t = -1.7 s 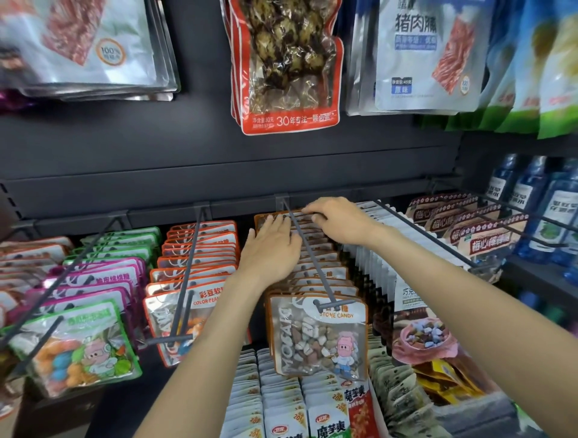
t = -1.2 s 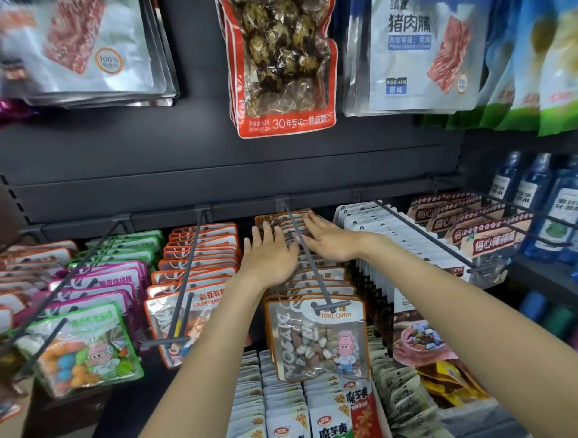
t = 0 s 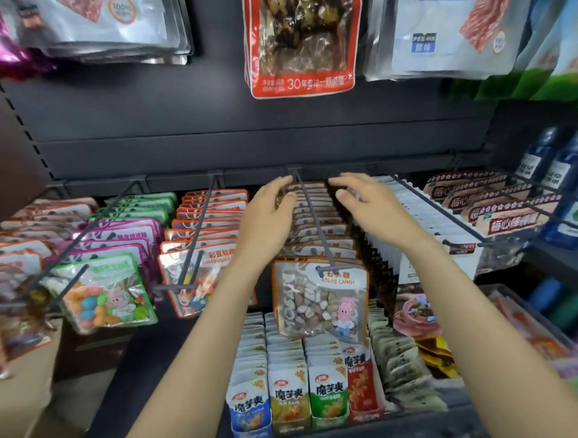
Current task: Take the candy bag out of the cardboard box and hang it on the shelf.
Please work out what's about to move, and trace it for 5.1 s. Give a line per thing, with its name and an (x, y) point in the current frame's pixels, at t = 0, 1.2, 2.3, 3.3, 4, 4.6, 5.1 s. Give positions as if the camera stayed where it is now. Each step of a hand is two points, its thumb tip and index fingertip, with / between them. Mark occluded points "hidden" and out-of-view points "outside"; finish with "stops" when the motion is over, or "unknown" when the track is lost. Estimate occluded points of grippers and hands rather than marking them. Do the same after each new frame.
row of brown stone candy bags: (318, 275) (315, 267) (318, 274) (301, 281) stops
row of red-orange jelly bean bags: (204, 262) (204, 262) (204, 262) (217, 265) (216, 267) (202, 266) (159, 281)
left hand: (290, 191)/(292, 171) (318, 289)/(258, 242) (314, 298)/(263, 247) (198, 213)/(203, 188) (192, 218)/(212, 200) (187, 246)/(206, 221) (140, 268)/(118, 198)
right hand: (337, 188)/(328, 175) (319, 298)/(358, 235) (327, 300)/(372, 234) (223, 198)/(222, 180) (221, 213)/(228, 191) (207, 239)/(209, 212) (216, 263)/(225, 204)

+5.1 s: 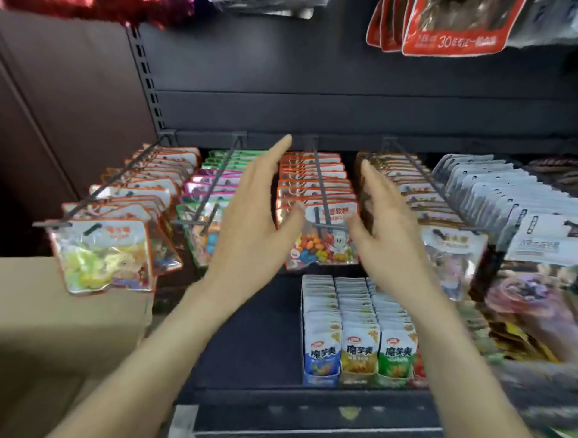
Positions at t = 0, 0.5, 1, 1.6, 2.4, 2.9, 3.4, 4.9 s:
row of red-orange jelly bean bags: (318, 217) (314, 214) (313, 217) (314, 219) (317, 228) stops
left hand: (303, 203)/(290, 136) (310, 243)/(288, 203) (306, 251)/(270, 204) (312, 252)/(273, 202) (308, 200)/(307, 181) (308, 184)/(308, 166) (310, 181)/(307, 165) (311, 223)/(311, 218)
right hand: (348, 211)/(363, 156) (318, 234)/(356, 205) (320, 243)/(362, 211) (319, 251)/(365, 210) (326, 207)/(331, 180) (330, 184)/(330, 161) (324, 178)/(330, 161) (336, 213)/(330, 208)

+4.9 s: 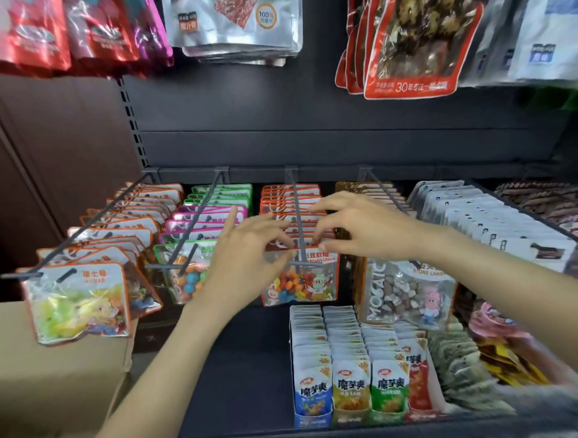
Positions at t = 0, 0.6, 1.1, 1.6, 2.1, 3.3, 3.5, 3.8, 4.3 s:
row of green and purple gumball bags: (197, 246) (197, 246) (197, 246) (208, 255) (206, 254) (201, 254) (219, 256) (226, 254) (228, 254)
left hand: (290, 254)/(290, 250) (258, 238)/(266, 226) (107, 192)/(129, 193) (190, 235)/(205, 207) (192, 234)/(203, 200) (180, 213)/(198, 184) (204, 210)/(211, 189) (213, 209)/(217, 189) (212, 202)/(215, 185)
right hand: (314, 245)/(309, 239) (322, 208)/(315, 206) (217, 201)/(201, 171) (214, 232)/(227, 205) (201, 239)/(225, 215) (239, 219)/(237, 192) (238, 199)/(239, 192) (220, 203)/(239, 186) (215, 200)/(241, 186)

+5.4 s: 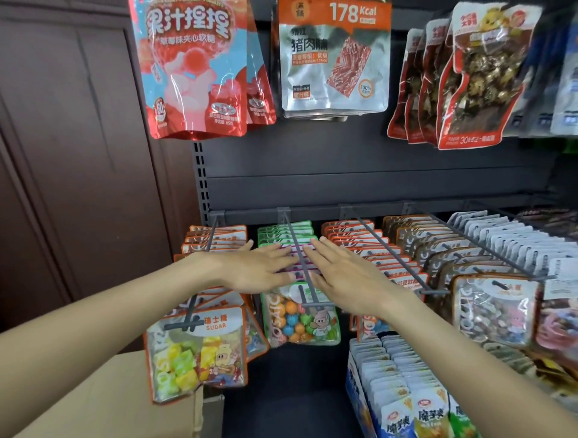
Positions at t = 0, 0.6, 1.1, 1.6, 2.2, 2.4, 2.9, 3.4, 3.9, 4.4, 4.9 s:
row of orange Swiss sugar candy bags: (202, 323) (202, 323) (202, 323) (217, 321) (238, 322) (240, 322) (238, 322) (237, 324) (217, 320) (204, 316) (212, 311)
left hand: (296, 275)/(300, 252) (296, 274)/(304, 245) (224, 217)/(233, 215) (173, 232)/(183, 218) (211, 241)/(210, 223) (208, 243)/(210, 224) (203, 232)/(209, 218) (198, 238)/(210, 225) (184, 255)/(200, 236) (156, 296)/(153, 264) (187, 340)/(151, 286)
right hand: (307, 271)/(305, 240) (307, 274)/(305, 241) (318, 219)/(305, 218) (232, 233)/(232, 233) (212, 245)/(231, 228) (208, 248)/(231, 232) (222, 237)/(231, 221) (219, 241)/(230, 225) (226, 250)/(217, 237) (206, 312)/(217, 262) (201, 351)/(233, 289)

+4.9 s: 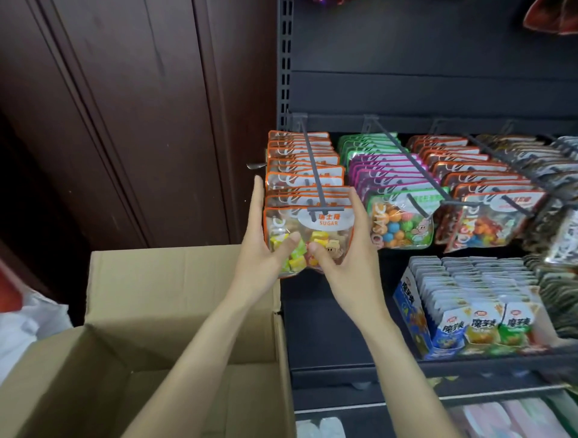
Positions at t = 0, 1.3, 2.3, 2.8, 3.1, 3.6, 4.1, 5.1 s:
left hand: (299, 231)/(264, 178) (279, 186)/(274, 157) (280, 176)/(290, 169) (278, 176)/(284, 162) (280, 153)/(287, 140) (279, 169)/(287, 158) (274, 161)/(285, 149) (292, 147)/(290, 134)
right hand: (312, 242)/(349, 187) (355, 195)/(344, 166) (328, 167)/(321, 169) (337, 159)/(323, 164) (339, 153)/(319, 149) (340, 152)/(320, 145) (322, 159)/(322, 153) (301, 152)/(307, 132)

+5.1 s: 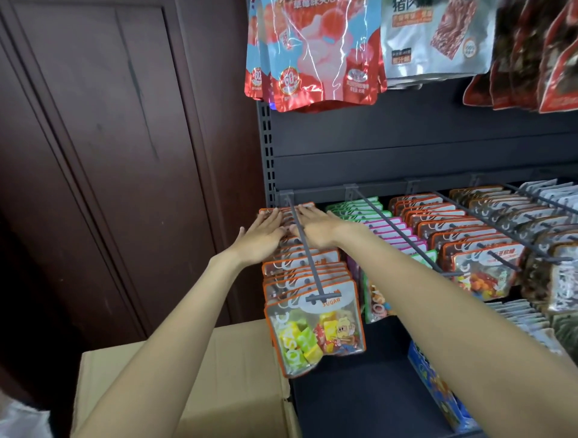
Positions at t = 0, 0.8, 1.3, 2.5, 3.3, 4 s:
left hand: (282, 225)/(279, 211) (270, 205)/(273, 194) (311, 329)/(270, 278) (303, 313)/(254, 264) (271, 266)/(273, 266) (272, 257)/(270, 257)
right hand: (291, 228)/(295, 207) (316, 206)/(314, 182) (320, 317)/(350, 261) (313, 328)/(336, 276) (338, 248)/(322, 245) (327, 247)/(323, 251)

